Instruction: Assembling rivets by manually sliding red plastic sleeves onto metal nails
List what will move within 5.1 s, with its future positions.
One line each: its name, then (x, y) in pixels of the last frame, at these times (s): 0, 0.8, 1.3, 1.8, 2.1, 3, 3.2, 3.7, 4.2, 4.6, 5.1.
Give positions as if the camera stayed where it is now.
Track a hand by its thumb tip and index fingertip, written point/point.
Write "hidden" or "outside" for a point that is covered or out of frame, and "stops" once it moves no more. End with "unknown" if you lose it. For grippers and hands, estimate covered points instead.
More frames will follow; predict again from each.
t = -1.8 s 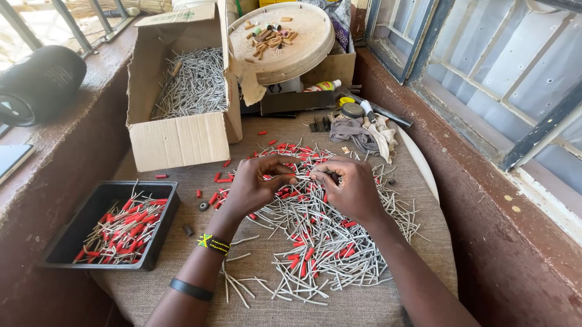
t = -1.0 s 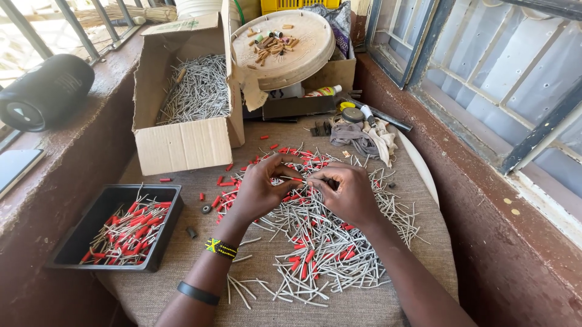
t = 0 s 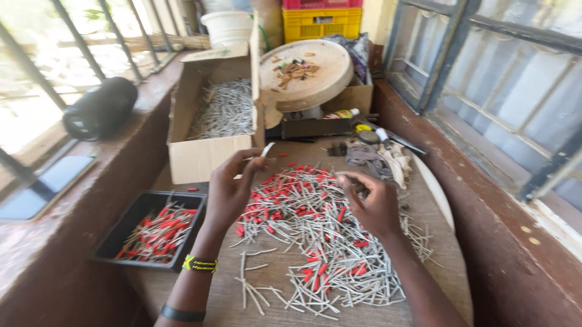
grey metal nail: hidden hidden hidden (303, 183) (301, 165) (300, 180) hidden hidden hidden hidden hidden
left hand: (262, 162)/(266, 152) (160, 169)/(156, 168) (300, 193)/(300, 194) (297, 189)/(298, 186) (296, 172)/(298, 166) (293, 185)/(297, 180) (292, 193)/(293, 192) (277, 197)/(280, 199) (300, 229)/(302, 223) (304, 231)/(312, 225) (303, 231)/(308, 228)
right hand: (341, 180)/(340, 175) (339, 181)/(336, 185) (341, 181)/(335, 188) (329, 190)/(326, 199) (329, 189)/(323, 185) (330, 186)/(327, 183) (314, 197)/(301, 200) (308, 228)/(306, 229) (314, 212)/(307, 210) (317, 207)/(313, 207) (315, 205)/(311, 204)

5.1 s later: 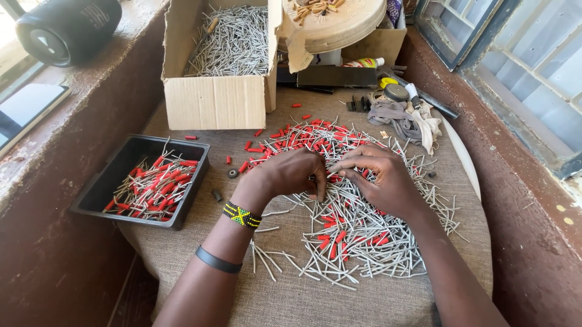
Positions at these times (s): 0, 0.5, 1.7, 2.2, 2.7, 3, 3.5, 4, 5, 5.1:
grey metal nail: hidden hidden (361, 149) (374, 134) (350, 145) (358, 158) (344, 165) (337, 170) (342, 157) (343, 159)
left hand: (319, 197)/(325, 195) (321, 195)/(325, 187) (353, 151)/(353, 145) (345, 164)/(344, 154) (309, 177)/(311, 173) (323, 157)/(327, 155) (327, 157)/(331, 157) (327, 162)/(332, 159) (339, 154)/(343, 150) (341, 159)/(345, 149)
right hand: (340, 170)/(334, 168) (340, 171)/(332, 169) (354, 147)/(359, 139) (373, 142)/(372, 137) (359, 152)/(346, 160) (348, 162)/(340, 166) (341, 172)/(351, 186) (345, 165)/(344, 183) (354, 158)/(343, 168) (352, 161)/(337, 166)

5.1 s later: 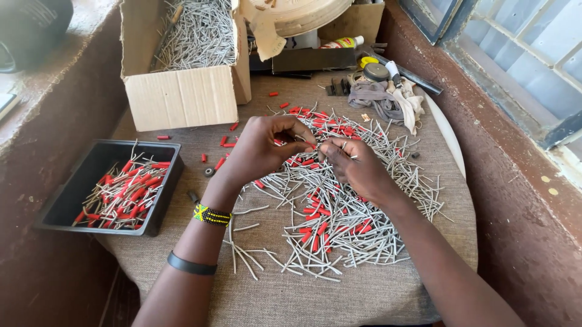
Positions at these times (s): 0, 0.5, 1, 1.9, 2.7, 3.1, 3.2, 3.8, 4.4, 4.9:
grey metal nail: (317, 148) (302, 133) (304, 139) hidden hidden hidden hidden hidden hidden hidden
grey metal nail: hidden hidden hidden hidden (327, 134) (325, 140) (324, 139) (332, 143) (335, 129) (345, 136)
left hand: (313, 148)/(317, 137) (311, 144)/(309, 131) (320, 152)/(314, 137) (146, 145)/(142, 144) (248, 161)/(260, 161) (305, 143)/(306, 139) (304, 140)/(306, 136) (320, 139)/(325, 135) (327, 127)/(325, 122) (330, 131)/(325, 124)
right hand: (328, 149)/(313, 155) (320, 141)/(314, 159) (330, 142)/(336, 174) (342, 133)/(325, 143) (335, 147)/(313, 146) (325, 148)/(320, 134) (325, 149)/(322, 135) (326, 147)/(326, 142) (340, 131)/(338, 126) (339, 132)/(338, 123)

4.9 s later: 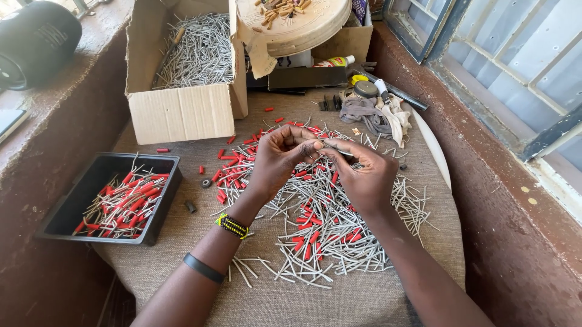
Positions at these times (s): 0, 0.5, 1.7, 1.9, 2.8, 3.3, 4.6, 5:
grey metal nail: (335, 149) (338, 148) (318, 142) (317, 135) (315, 137) (316, 140) (314, 143) (318, 147)
red plastic sleeve: hidden (319, 139) (320, 141) (310, 134) (307, 136) (309, 139) (307, 141) (310, 145)
left hand: (321, 144)/(317, 138) (319, 142)/(312, 133) (321, 144)/(317, 133) (308, 135)/(306, 127) (311, 142)/(305, 130) (317, 144)/(309, 130) (315, 145)/(310, 133) (318, 151)/(313, 139)
right hand: (329, 145)/(328, 137) (333, 148)/(336, 148) (329, 147)/(331, 148) (334, 145)/(334, 145) (345, 138)/(342, 137) (337, 144)/(335, 143) (331, 147)/(330, 148) (333, 147)/(333, 147)

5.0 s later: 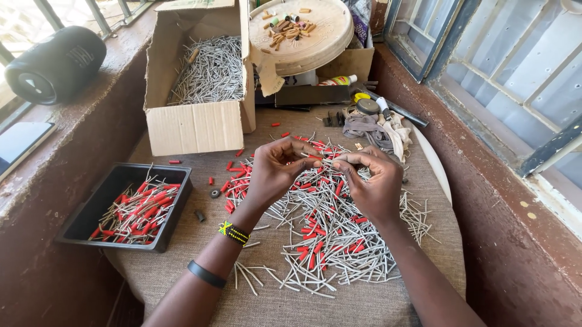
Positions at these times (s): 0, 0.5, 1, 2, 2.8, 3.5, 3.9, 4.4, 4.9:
grey metal nail: (323, 160) (247, 147) hidden hidden hidden hidden hidden hidden hidden
red plastic sleeve: (316, 158) (239, 154) hidden hidden hidden hidden hidden hidden hidden
grey metal nail: hidden hidden hidden (319, 187) (328, 156) stops
red plastic sleeve: hidden hidden hidden hidden (287, 143) (310, 144) (315, 148) stops
left hand: (323, 163)/(318, 152) (236, 149)/(228, 145) (160, 177)/(169, 180) (274, 177)/(276, 169) (286, 146)/(285, 145) (308, 148)/(311, 139) (312, 151)/(314, 143) stops
right hand: (337, 161)/(337, 161) (348, 151)/(344, 142) (336, 161)/(327, 167) (316, 193)/(317, 185) (336, 170)/(329, 155) (335, 162)/(332, 156) (341, 157)/(339, 153) stops

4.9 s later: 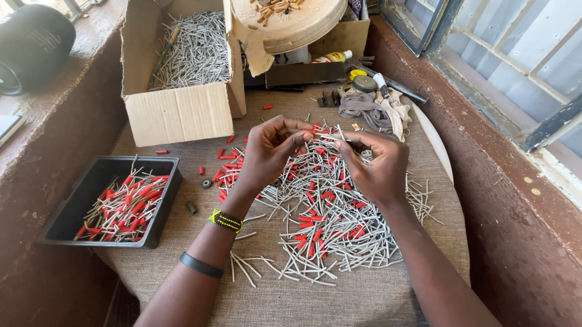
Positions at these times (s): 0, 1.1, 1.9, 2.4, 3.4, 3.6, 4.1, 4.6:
grey metal nail: (327, 136) (323, 140) (323, 144) (327, 142) (261, 124) (187, 149) (165, 179) (165, 179)
left hand: (310, 135)/(310, 127) (314, 140)/(315, 136) (315, 140)/(317, 147) (319, 143)/(320, 136) (237, 119)/(237, 115) (159, 150)/(156, 160) (136, 124)/(159, 129) (299, 173)/(304, 169)
right hand: (339, 139)/(338, 137) (326, 145)/(325, 145) (327, 148)/(325, 144) (331, 146)/(329, 143) (336, 138)/(337, 130) (337, 141)/(336, 133) (332, 145)/(329, 137) (337, 145)/(327, 139)

